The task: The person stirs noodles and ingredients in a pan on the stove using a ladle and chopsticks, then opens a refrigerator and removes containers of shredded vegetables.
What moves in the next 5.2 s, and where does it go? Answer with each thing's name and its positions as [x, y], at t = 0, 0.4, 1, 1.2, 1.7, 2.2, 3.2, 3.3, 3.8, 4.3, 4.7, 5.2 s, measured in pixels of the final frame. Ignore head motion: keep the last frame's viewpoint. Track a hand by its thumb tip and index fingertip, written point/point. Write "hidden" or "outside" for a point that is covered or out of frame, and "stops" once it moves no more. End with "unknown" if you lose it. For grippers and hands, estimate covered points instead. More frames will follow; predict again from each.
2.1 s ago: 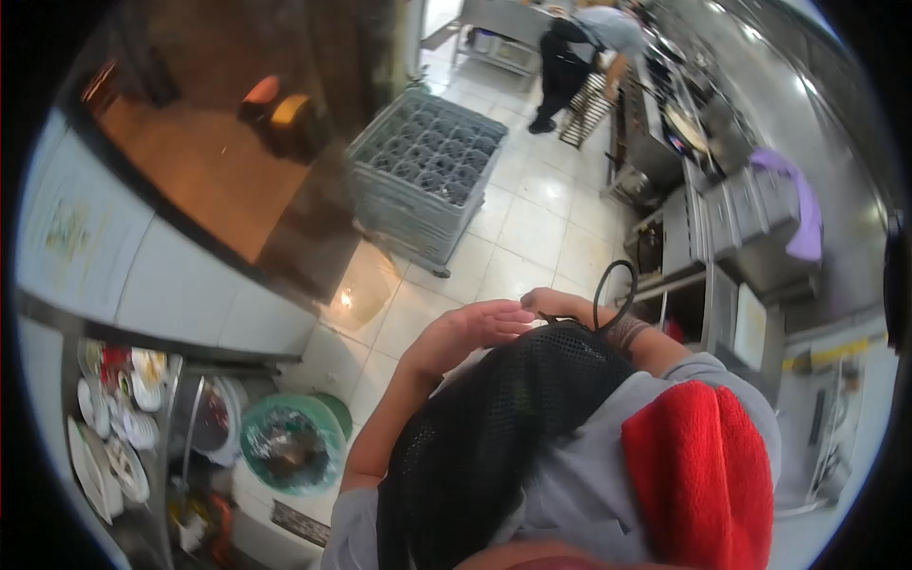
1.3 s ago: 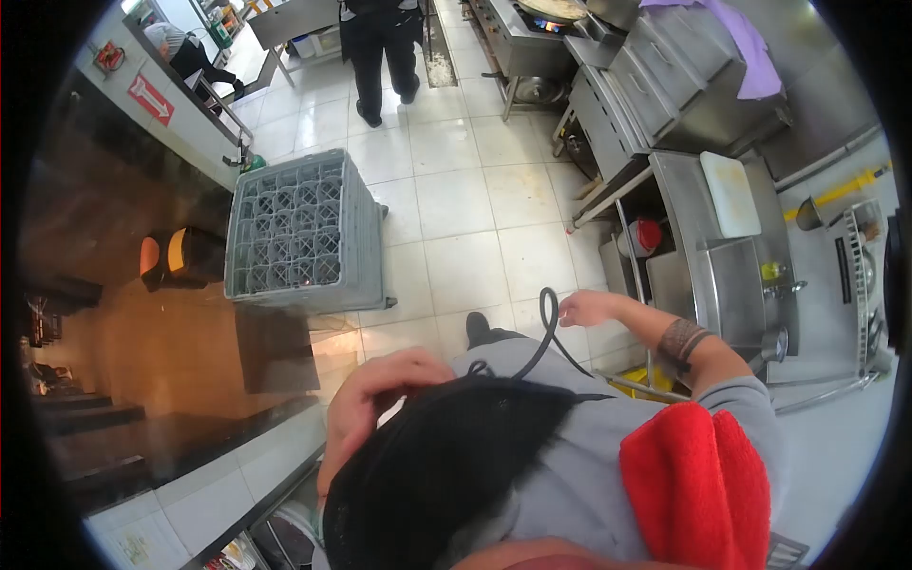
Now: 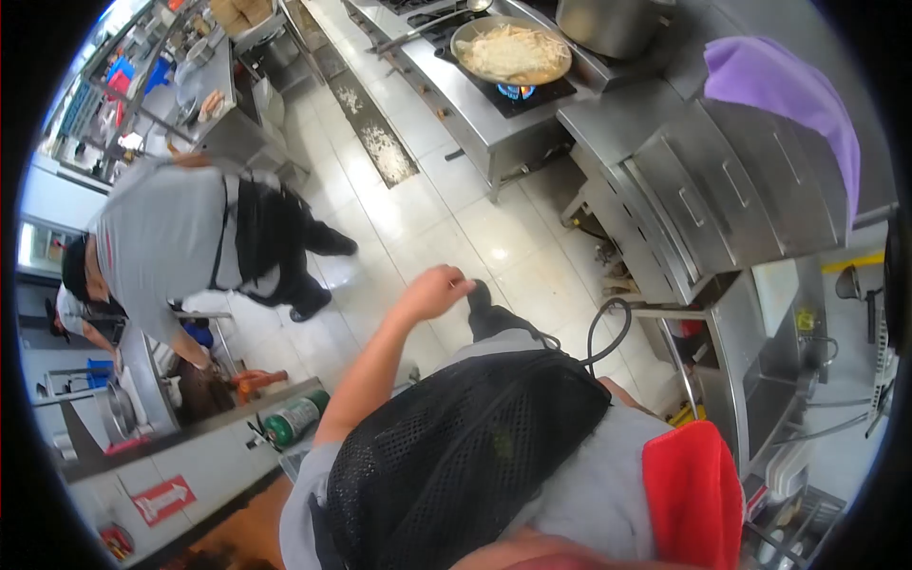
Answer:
long steel ladle: [432, 24] [432, 24] [437, 16] [445, 13] [496, 4] [511, 62] [497, 47] [499, 49] [533, 31] [510, 12] outside outside
left hand: [471, 285]/[461, 287] [408, 183]/[402, 185] [388, 48]/[381, 44] [395, 51]/[393, 55] [434, 53]/[431, 57] [438, 54]/[447, 47] [439, 54]/[446, 47] [439, 54]/[446, 48] [441, 55]/[447, 46] [441, 54]/[446, 46] [441, 55]/[446, 47] [432, 46]/[440, 38]
right hand: [586, 391]/[585, 394] [535, 191]/[532, 196] [500, 220]/[501, 224] [478, 146]/[480, 154] [433, 29]/[449, 23] [466, 95]/[490, 85] [465, 64]/[487, 53] [476, 64]/[494, 54] [542, 14]/[542, 4] outside outside outside

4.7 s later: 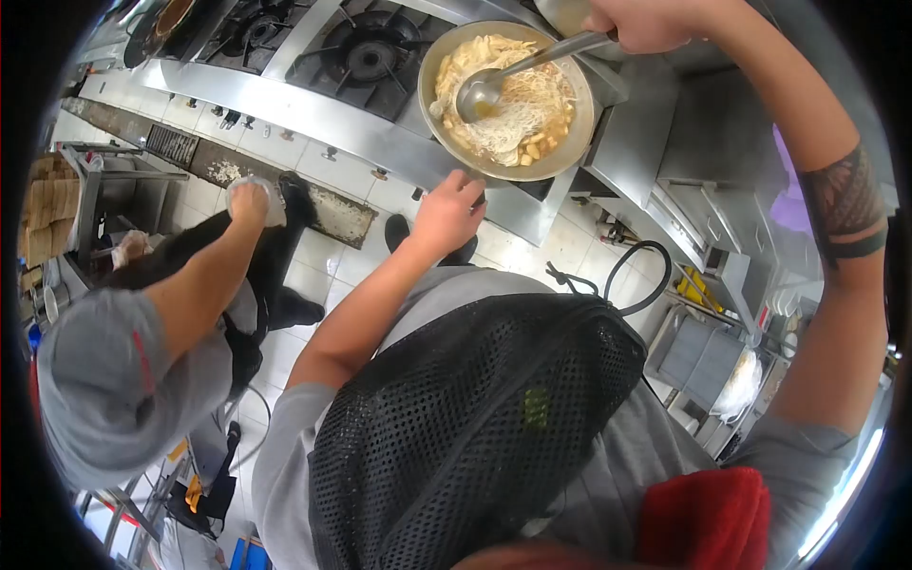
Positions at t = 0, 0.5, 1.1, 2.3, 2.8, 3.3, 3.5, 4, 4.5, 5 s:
long steel ladle: [534, 60] [541, 52] [545, 69] [544, 133] [581, 166] [581, 195] [551, 188] [543, 160] [573, 191] [578, 198]
frying pan of noodles: [506, 100] [510, 103] [514, 100] [517, 101] [521, 102] [524, 103] [525, 105] [522, 103] [521, 100] [519, 109]
left hand: [482, 205]/[483, 188] [452, 189]/[457, 167] [444, 174]/[452, 153] [446, 174]/[452, 150] [450, 174]/[456, 151] [451, 177]/[457, 153] [452, 179]/[457, 155] [453, 178]/[456, 153] [455, 180]/[460, 156] [457, 202]/[464, 180]
right hand: [634, 45]/[635, 47] [651, 60]/[652, 59] [660, 109]/[639, 98] [627, 218]/[615, 183] [631, 263]/[631, 221] [600, 305]/[608, 263] [580, 292]/[583, 250] [581, 272]/[578, 224] [616, 301]/[613, 259] [613, 304]/[614, 267]

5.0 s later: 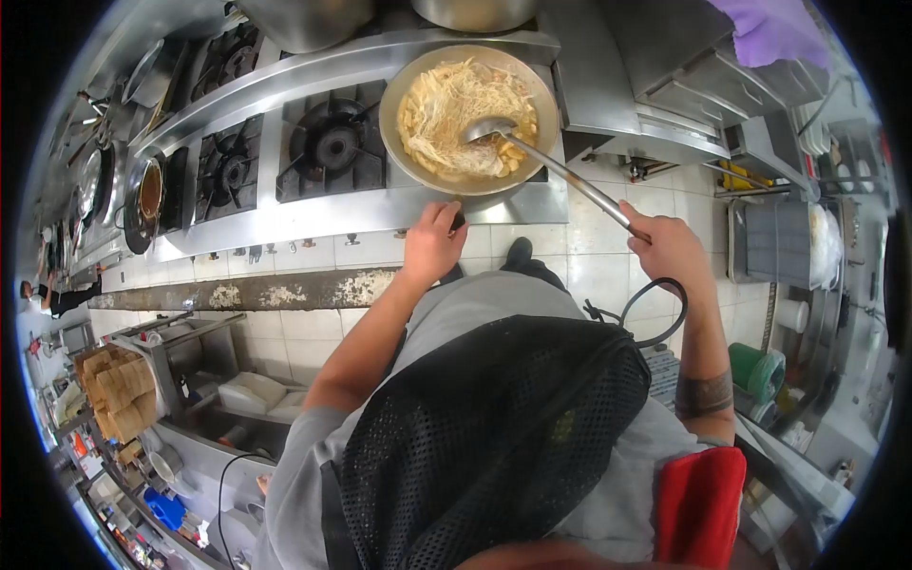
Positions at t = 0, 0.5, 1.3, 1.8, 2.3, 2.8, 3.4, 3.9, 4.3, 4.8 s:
long steel ladle: [556, 167] [580, 157] [621, 142] [622, 156] [593, 147] [600, 139] [602, 114] [599, 112] [592, 110] [599, 115]
frying pan of noodles: [469, 120] [479, 116] [490, 117] stops
left hand: [464, 227]/[458, 207] [516, 218]/[508, 198] [505, 221]/[491, 197] [496, 252]/[474, 238] [478, 347]/[470, 347] [474, 319]/[468, 318] [471, 321]/[466, 321] [479, 336]/[477, 336] [482, 323]/[480, 323] [481, 333]/[478, 334]
right hand: [640, 241]/[623, 207] [652, 222]/[635, 193] [692, 181]/[674, 158] [688, 192]/[689, 187] [657, 178]/[630, 158] [669, 165]/[644, 146] [659, 153]/[638, 130] [655, 158]/[646, 147] [648, 160]/[633, 138] [650, 173]/[638, 146]

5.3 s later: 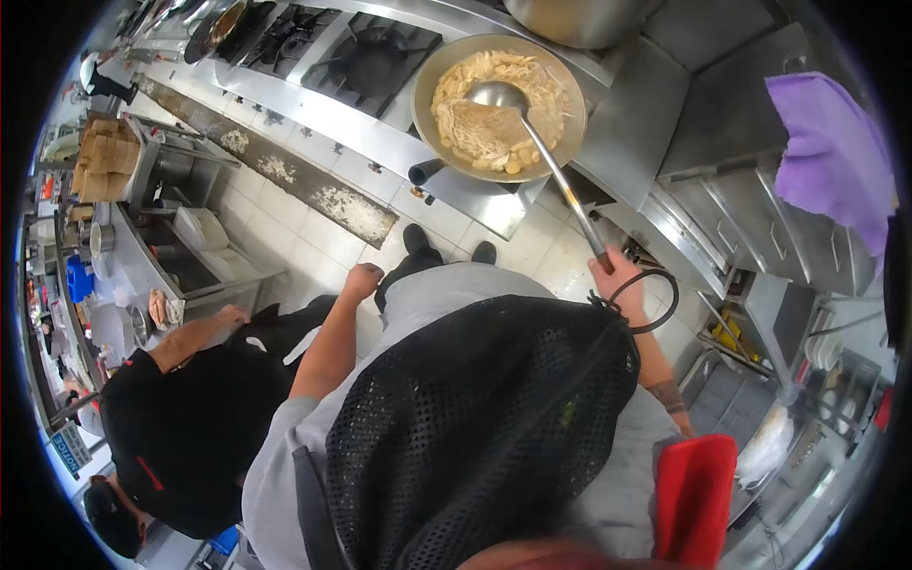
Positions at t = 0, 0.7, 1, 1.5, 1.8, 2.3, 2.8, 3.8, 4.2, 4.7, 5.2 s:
long steel ladle: [553, 167] [431, 76] [365, 78] [397, 88] [374, 86] stops
long wooden chopstick: hidden hidden hidden outside outside outside [172, 29] [271, 223] [319, 238] [167, 82] [414, 83]
long wooden chopstick: hidden hidden hidden outside outside outside [174, 27] [300, 229] [417, 296] [515, 373] [530, 194]
left hand: [380, 273]/[382, 276] [346, 296]/[348, 298] [302, 307]/[307, 308] [275, 297]/[280, 300] [233, 259]/[238, 264] [205, 280]/[210, 287] [170, 192]/[177, 192] [288, 223]/[296, 231] [322, 229]/[332, 242] [211, 78]/[229, 94] [435, 82]/[448, 88]
right hand: [594, 264]/[602, 248] [429, 130]/[435, 133] [341, 116]/[343, 121] [351, 135]/[367, 141] [276, 59]/[287, 63] outside [173, 65]/[172, 70] [305, 239]/[314, 223] [404, 287]/[408, 285] [520, 348]/[526, 332] [518, 149]/[523, 148]

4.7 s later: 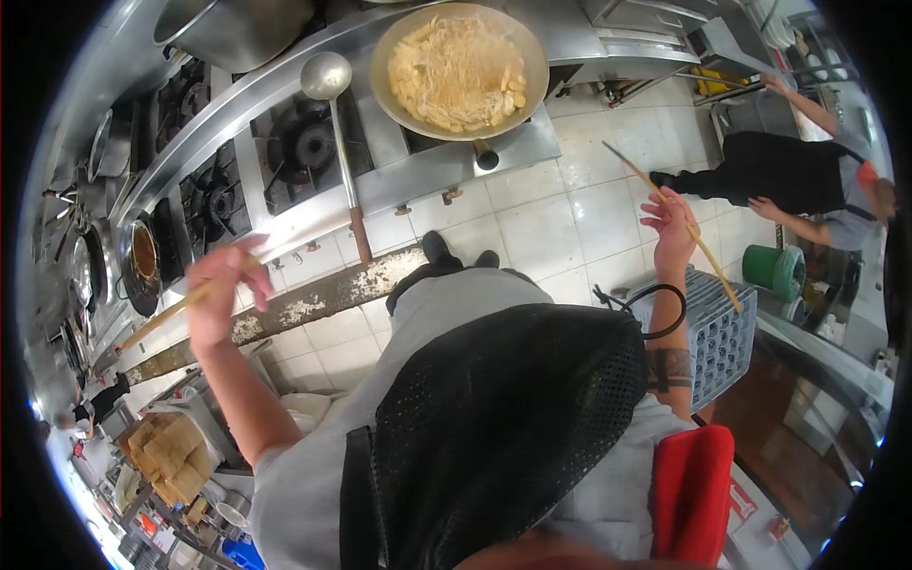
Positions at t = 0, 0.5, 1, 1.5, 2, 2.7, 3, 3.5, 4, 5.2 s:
long wooden chopstick: [185, 302] [406, 98] [428, 99] [449, 91] [448, 107] [442, 132] [436, 137] [441, 144] [445, 145] [425, 165]
long wooden chopstick: [681, 221] [574, 99] [586, 39] [570, 43] [561, 74] [563, 80] [550, 80] [578, 78] [579, 81] [529, 74]
left hand: [234, 249]/[266, 248] [430, 79]/[435, 79] [445, 82]/[445, 79] [463, 74]/[459, 70] [463, 93]/[462, 93] [447, 112]/[447, 107] [442, 117]/[440, 113] [450, 120]/[449, 115] [453, 122]/[450, 117] [430, 144]/[425, 136]
right hand: [674, 199]/[662, 188] [542, 74]/[538, 73] [550, 29]/[542, 35] [540, 35]/[533, 42] [533, 63]/[530, 71] [527, 66]/[529, 71] [520, 69]/[521, 72] [536, 71]/[536, 76] [532, 74]/[528, 78] [488, 68]/[486, 73]

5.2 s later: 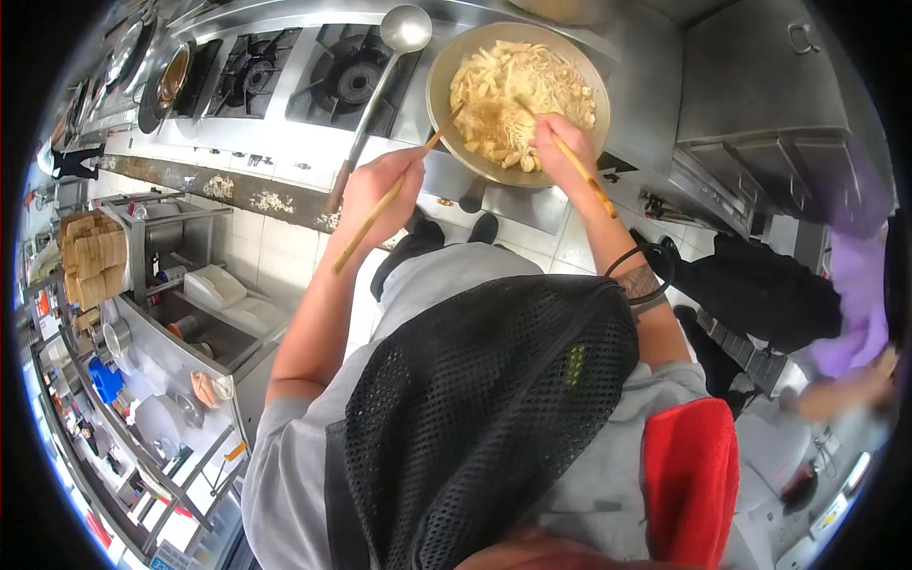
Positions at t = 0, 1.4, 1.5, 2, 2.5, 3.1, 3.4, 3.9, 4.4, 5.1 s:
long wooden chopstick: [398, 185] [458, 146] [454, 144] [467, 161] [481, 184] [499, 172] [459, 157] [471, 183] [495, 195] [452, 158]
long wooden chopstick: [569, 154] [580, 152] [589, 154] [628, 171] [619, 173] [598, 148] [609, 157] [618, 193] [592, 193] [583, 164]
left hand: [417, 168]/[421, 155] [480, 131]/[485, 124] [473, 133]/[477, 127] [487, 152]/[485, 153] [493, 175]/[490, 173] [515, 167]/[509, 165] [473, 146]/[473, 144] [487, 172]/[482, 172] [509, 181]/[508, 180] [468, 141]/[471, 132]
right hand: [534, 124]/[530, 127] [551, 125]/[544, 132] [562, 132]/[554, 141] [610, 149]/[601, 150] [607, 149]/[603, 151] [573, 123]/[566, 128] [591, 132]/[590, 136] [596, 158]/[594, 161] [569, 159]/[569, 164] [557, 142]/[559, 148]

